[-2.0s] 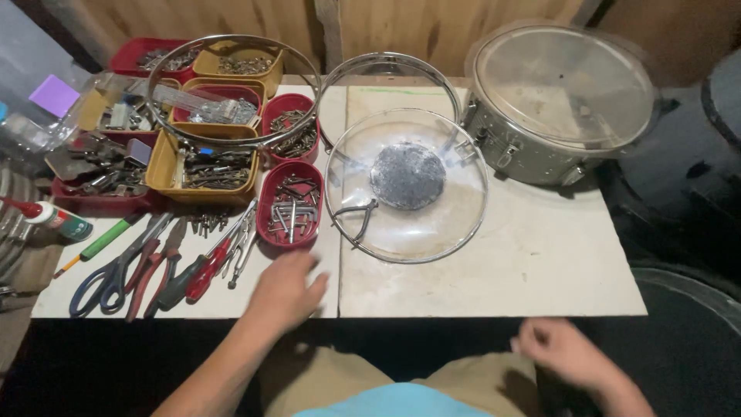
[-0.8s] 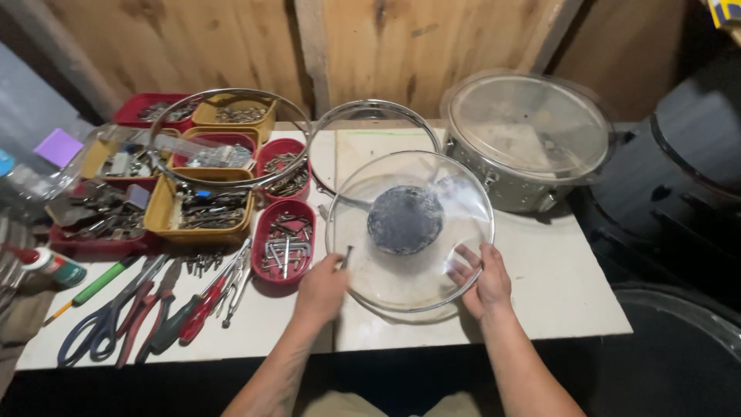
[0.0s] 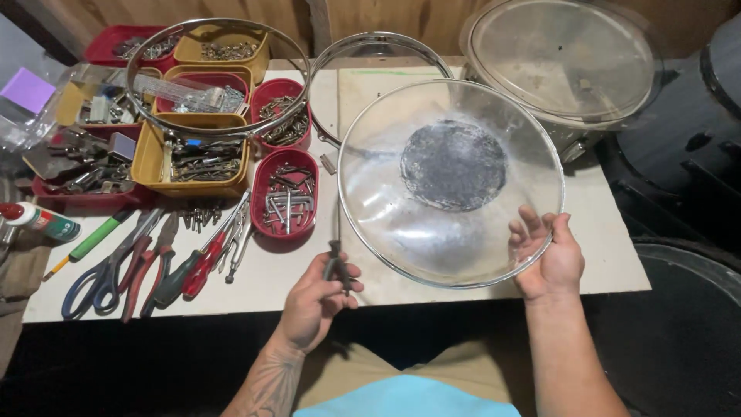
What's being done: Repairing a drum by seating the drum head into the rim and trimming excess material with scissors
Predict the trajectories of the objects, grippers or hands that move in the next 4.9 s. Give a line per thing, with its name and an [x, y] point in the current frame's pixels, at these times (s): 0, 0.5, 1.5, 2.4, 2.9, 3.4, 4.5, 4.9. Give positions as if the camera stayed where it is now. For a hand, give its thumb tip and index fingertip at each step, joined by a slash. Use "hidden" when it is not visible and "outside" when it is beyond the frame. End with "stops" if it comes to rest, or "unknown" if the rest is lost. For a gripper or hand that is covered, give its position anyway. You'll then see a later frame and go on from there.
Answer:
clear drum head with black center patch: [453, 177] [464, 174] [455, 166] [443, 162] [435, 161] [436, 161] [448, 159] [451, 159]
small dark metal nippers: [336, 266] [363, 293] [368, 286] [368, 283] [364, 279] [366, 280] stops
left hand: [340, 287]/[345, 260] [373, 300]/[372, 307] [361, 309]/[380, 304] [370, 300]/[356, 307] [361, 295]/[352, 304] [362, 294]/[357, 305] [371, 293]/[362, 306] [374, 296]/[362, 307]
right hand: [565, 213]/[547, 220] [584, 208]/[561, 215] [585, 203]/[561, 207] [575, 202]/[550, 208] [572, 205]/[547, 207] [571, 202]/[547, 205] [581, 195]/[556, 201] [584, 199]/[560, 202]

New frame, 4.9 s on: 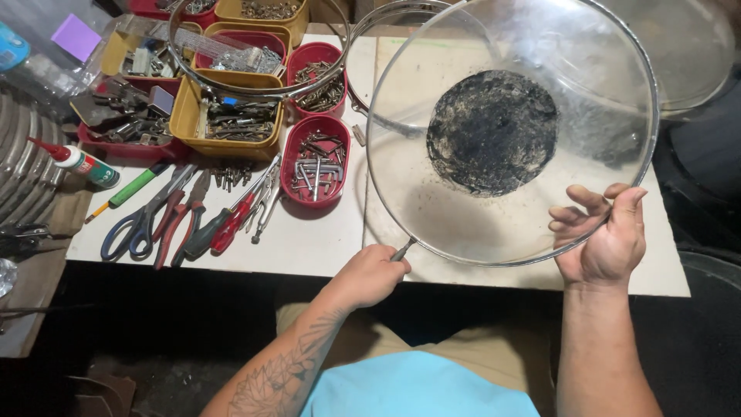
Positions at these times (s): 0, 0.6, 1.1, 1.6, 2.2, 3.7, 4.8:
clear drum head with black center patch: [505, 131] [505, 132] [502, 132] [505, 132] [501, 133] [505, 128] [502, 114]
right hand: [638, 190]/[610, 192] [640, 192]/[610, 194] [636, 189]/[607, 192] [640, 190]/[610, 192] [645, 190]/[612, 193] [648, 187]/[615, 191] [639, 188]/[593, 177]

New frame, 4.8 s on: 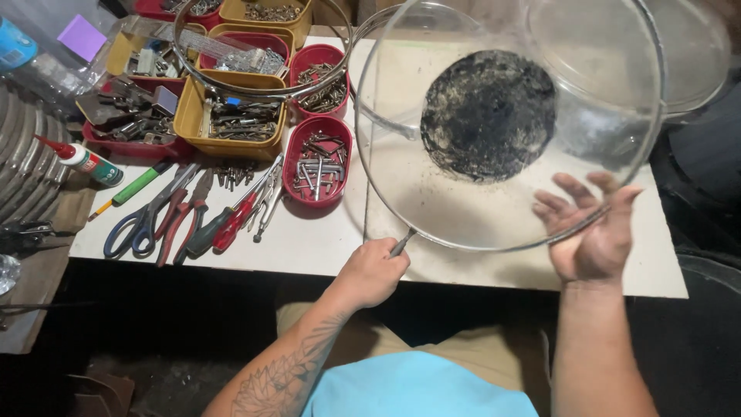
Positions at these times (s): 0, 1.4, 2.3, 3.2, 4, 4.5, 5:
small dark metal nippers: [399, 246] [412, 256] [404, 246] stops
left hand: [398, 257]/[388, 269] [415, 275]/[403, 280] [401, 260]/[395, 270] [394, 257]/[390, 266] [398, 264]/[392, 272] [393, 265]/[389, 274] [391, 264]/[384, 269]
right hand: [636, 188]/[591, 178] [635, 195]/[586, 202] [610, 191]/[581, 204] [616, 197]/[578, 225] [634, 185]/[596, 220] [634, 193]/[597, 222] [635, 196]/[600, 217]

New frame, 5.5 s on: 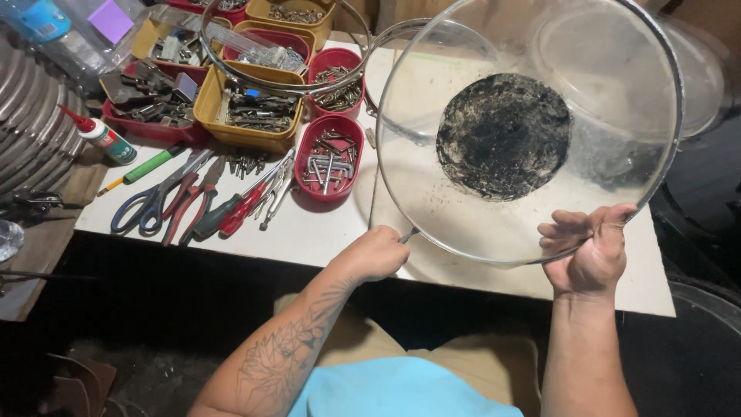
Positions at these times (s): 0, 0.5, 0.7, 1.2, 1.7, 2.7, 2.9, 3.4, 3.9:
clear drum head with black center patch: [519, 132] [515, 125] [520, 123] [524, 124] [527, 123] [516, 103] [515, 105] [510, 103] [502, 94]
small dark metal nippers: [405, 237] [404, 234] [404, 235] [406, 236] [406, 230] [417, 204] [418, 206] [417, 208] [409, 205]
left hand: [395, 253]/[389, 262] [398, 247]/[392, 256] [398, 249]/[393, 258] [400, 248]/[393, 261] [394, 246]/[391, 255] [413, 218]/[408, 222] [414, 220]/[411, 226] [419, 229]/[417, 238] [414, 220]/[411, 231]
right hand: [628, 209]/[592, 227] [630, 199]/[595, 223] [637, 191]/[599, 222] [639, 197]/[603, 222] [638, 201]/[601, 225] [622, 160]/[588, 185] [620, 156]/[587, 186] [620, 151]/[586, 185] [614, 151]/[577, 170]

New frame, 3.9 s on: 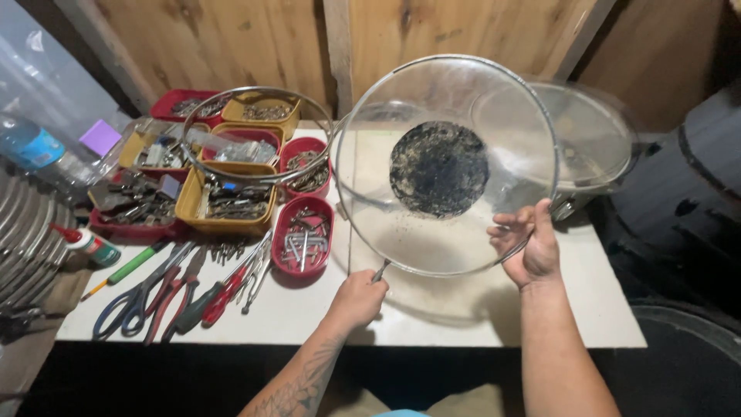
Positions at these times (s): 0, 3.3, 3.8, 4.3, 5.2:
clear drum head with black center patch: [443, 167] [414, 176] [426, 170] [442, 150] [449, 162]
small dark metal nippers: [379, 272] [357, 280] [364, 279] [377, 268] [389, 270]
left hand: [384, 286]/[384, 297] [360, 293]/[366, 287] [365, 292]/[375, 292] [380, 277]/[381, 288] [392, 289]/[394, 301]

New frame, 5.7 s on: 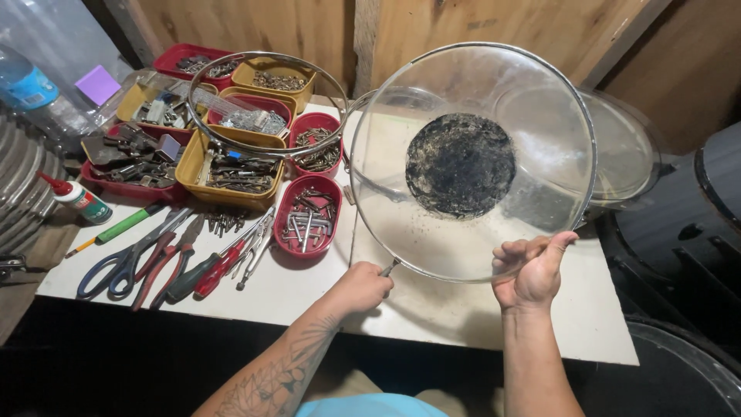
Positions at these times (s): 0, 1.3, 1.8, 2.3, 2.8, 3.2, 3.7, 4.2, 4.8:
clear drum head with black center patch: [468, 163] [467, 169] [464, 169] [471, 170] [479, 176] [483, 174] [518, 170] [522, 182] [516, 187]
small dark metal nippers: [388, 270] [392, 277] [394, 274] [394, 275] [397, 280] [399, 281] [373, 256] [384, 273] [373, 277]
left hand: [388, 288]/[386, 295] [389, 302]/[384, 306] [387, 300]/[385, 302] [391, 291]/[391, 299] [394, 296]/[393, 305] [399, 299]/[394, 308] [371, 273]/[383, 274] [381, 294]/[396, 288] [366, 301]/[385, 292]
right hand: [576, 236]/[532, 258] [576, 243]/[535, 265] [574, 244]/[530, 267] [577, 250]/[533, 271] [583, 250]/[539, 271] [591, 254]/[543, 275] [621, 262]/[570, 274] [634, 275]/[581, 285] [631, 279]/[579, 291]

